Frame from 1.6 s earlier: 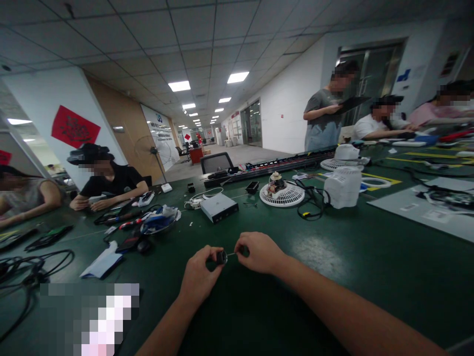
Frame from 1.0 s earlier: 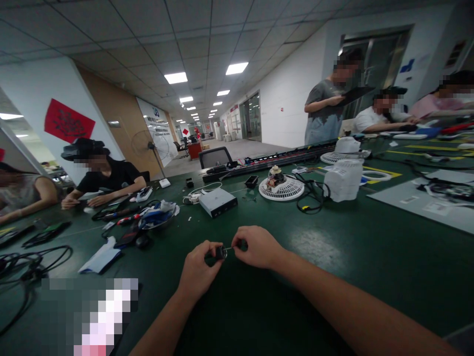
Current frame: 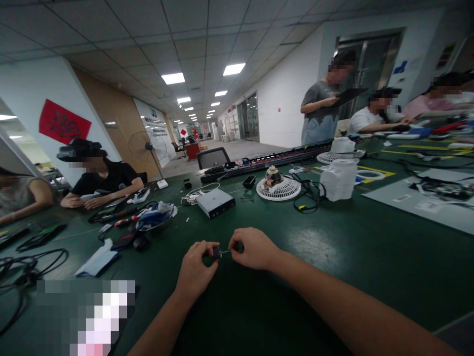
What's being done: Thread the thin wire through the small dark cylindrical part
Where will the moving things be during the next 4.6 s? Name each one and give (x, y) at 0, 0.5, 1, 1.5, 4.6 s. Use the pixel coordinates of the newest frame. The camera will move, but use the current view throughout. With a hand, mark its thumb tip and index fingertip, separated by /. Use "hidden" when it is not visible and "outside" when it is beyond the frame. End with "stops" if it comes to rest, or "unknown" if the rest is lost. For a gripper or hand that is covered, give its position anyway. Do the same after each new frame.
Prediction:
small dark cylindrical part: (216, 253) (218, 252) (210, 251) (218, 257) (206, 247)
thin wire-like metal tool with dark handle: (232, 249) (234, 249) (238, 245) (231, 239) hidden
left hand: (214, 260)/(212, 259) (216, 260)/(214, 260) (214, 254)/(210, 250) (225, 261)/(218, 255) (215, 252)/(207, 243)
right hand: (234, 252)/(231, 252) (235, 251)/(233, 250) (238, 265)/(242, 256) (227, 250)/(224, 248) unknown

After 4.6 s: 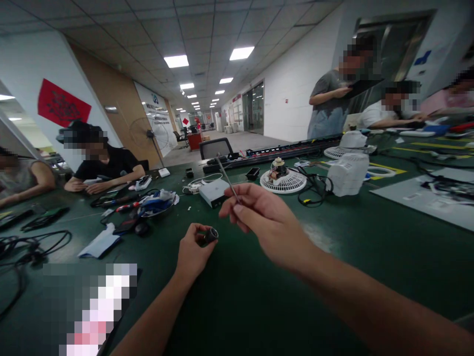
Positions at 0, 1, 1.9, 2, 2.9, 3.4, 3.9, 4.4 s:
small dark cylindrical part: (208, 235) (215, 242) (217, 245) stops
thin wire-like metal tool with dark handle: hidden (237, 230) (240, 233) (240, 235) (240, 238) (239, 237) (240, 240) (240, 242)
left hand: (217, 240)/(209, 231) (221, 247)/(219, 237) (223, 249)/(222, 239) (222, 248)/(221, 240) (222, 250)/(223, 241) stops

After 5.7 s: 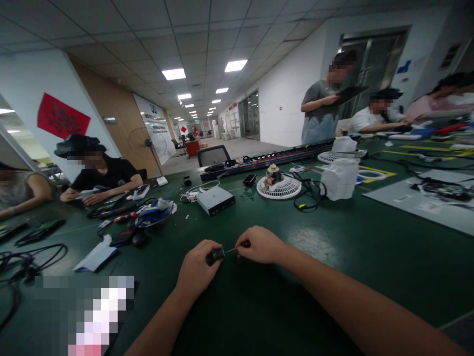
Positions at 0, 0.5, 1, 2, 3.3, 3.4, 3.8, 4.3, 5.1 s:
small dark cylindrical part: (216, 255) (208, 249) (211, 252) (221, 252) (217, 249) (213, 245) (215, 250) (214, 250) (215, 254)
thin wire-like metal tool with dark handle: (238, 247) (236, 241) (238, 239) (236, 227) (235, 230) (236, 230) (232, 239) (233, 240) (236, 241)
tiny metal wire clip: (238, 257) (238, 272) (243, 265) hidden (222, 246) (216, 243) (219, 249) stops
left hand: (218, 258)/(223, 250) (212, 252)/(212, 243) (216, 256)/(217, 246) (225, 258)/(220, 253) (219, 253)/(212, 255) (215, 250)/(209, 251) (216, 253)/(212, 254) (217, 254)/(212, 254) (217, 258)/(215, 257)
right hand: (240, 249)/(237, 251) (240, 274)/(245, 257) (240, 263)/(245, 255) (228, 250)/(243, 243) (231, 240)/(235, 242) (238, 234)/(235, 232) (237, 241)/(229, 240) stops

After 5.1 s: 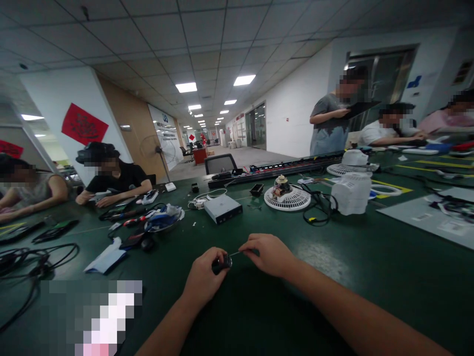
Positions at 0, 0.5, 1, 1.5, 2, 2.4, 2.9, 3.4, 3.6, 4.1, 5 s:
small dark cylindrical part: (223, 263) (223, 264) (219, 267) (222, 265) (222, 264) (229, 263) (229, 261) (230, 265) (233, 270) (227, 260) (223, 257)
tiny metal wire clip: (229, 260) (234, 261) (240, 262) (245, 262) (239, 261) (233, 261) (233, 260) (233, 266) (237, 269) (232, 259) (228, 256)
left hand: (225, 268)/(223, 267) (225, 270)/(225, 263) (220, 273)/(223, 267) (224, 268)/(223, 264) (226, 268)/(223, 265) (231, 270)/(224, 267) (231, 270)/(221, 269) (233, 274)/(220, 283) (235, 276)/(222, 285) (228, 267)/(217, 276) (223, 264)/(215, 273)
right hand: (247, 252)/(239, 252) (247, 255)/(240, 255) (243, 262)/(235, 261) (248, 251)/(246, 251) (241, 258)/(240, 257) (234, 260)/(232, 257) (234, 260)/(236, 256) (233, 267)/(237, 262) (238, 274)/(238, 264) (237, 250)/(237, 251) (246, 252)/(243, 253)

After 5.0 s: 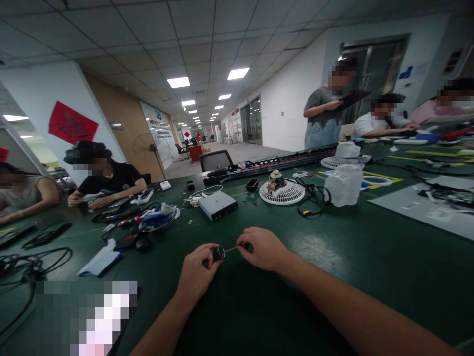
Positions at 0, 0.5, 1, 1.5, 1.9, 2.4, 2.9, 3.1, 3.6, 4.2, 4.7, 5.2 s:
thin wire-like metal tool with dark handle: (238, 246) (239, 247) (239, 248) (234, 237) (239, 235) (240, 237) (238, 238) (239, 235) (239, 244) (239, 250) (242, 243) (232, 254)
tiny metal wire clip: (223, 252) (224, 254) (229, 256) (227, 255) (226, 254) (228, 256) (230, 258) (230, 259) (223, 253) (225, 255) (233, 263) (231, 263)
right hand: (240, 248)/(238, 248) (242, 248)/(240, 249) (240, 251)/(238, 251) (230, 255)/(234, 248) (231, 256)/(238, 251) (231, 257)/(245, 250) (228, 264)/(237, 255) (230, 248)/(234, 244) (242, 247)/(234, 246) (242, 251)/(234, 252) (245, 245)/(242, 245) (232, 262)/(232, 256)

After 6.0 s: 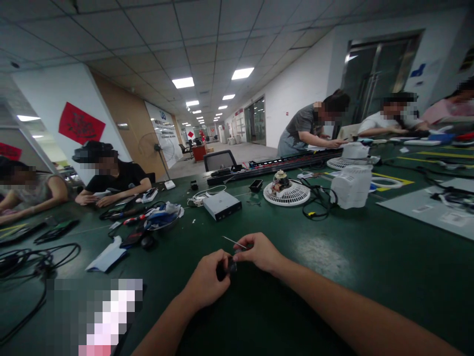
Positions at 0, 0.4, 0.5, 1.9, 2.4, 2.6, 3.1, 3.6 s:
small dark cylindrical part: (227, 266) (220, 263) (227, 260) (219, 254) (221, 257) stops
thin wire-like metal tool with dark handle: (238, 244) (241, 241) (241, 242) (243, 247) (241, 253) (242, 250) (242, 255) (243, 251)
tiny metal wire clip: (233, 263) (228, 261) (232, 257) (224, 252) (227, 255) (227, 256) stops
left hand: (226, 275)/(226, 273) (220, 269)/(221, 266) (226, 269)/(224, 266) (217, 261)/(214, 267) (218, 265)/(216, 267) stops
right hand: (234, 260)/(234, 249) (234, 254)/(235, 250) (234, 254)/(235, 250) (244, 248)/(244, 249) (240, 253)/(239, 253) (242, 250)/(241, 250) stops

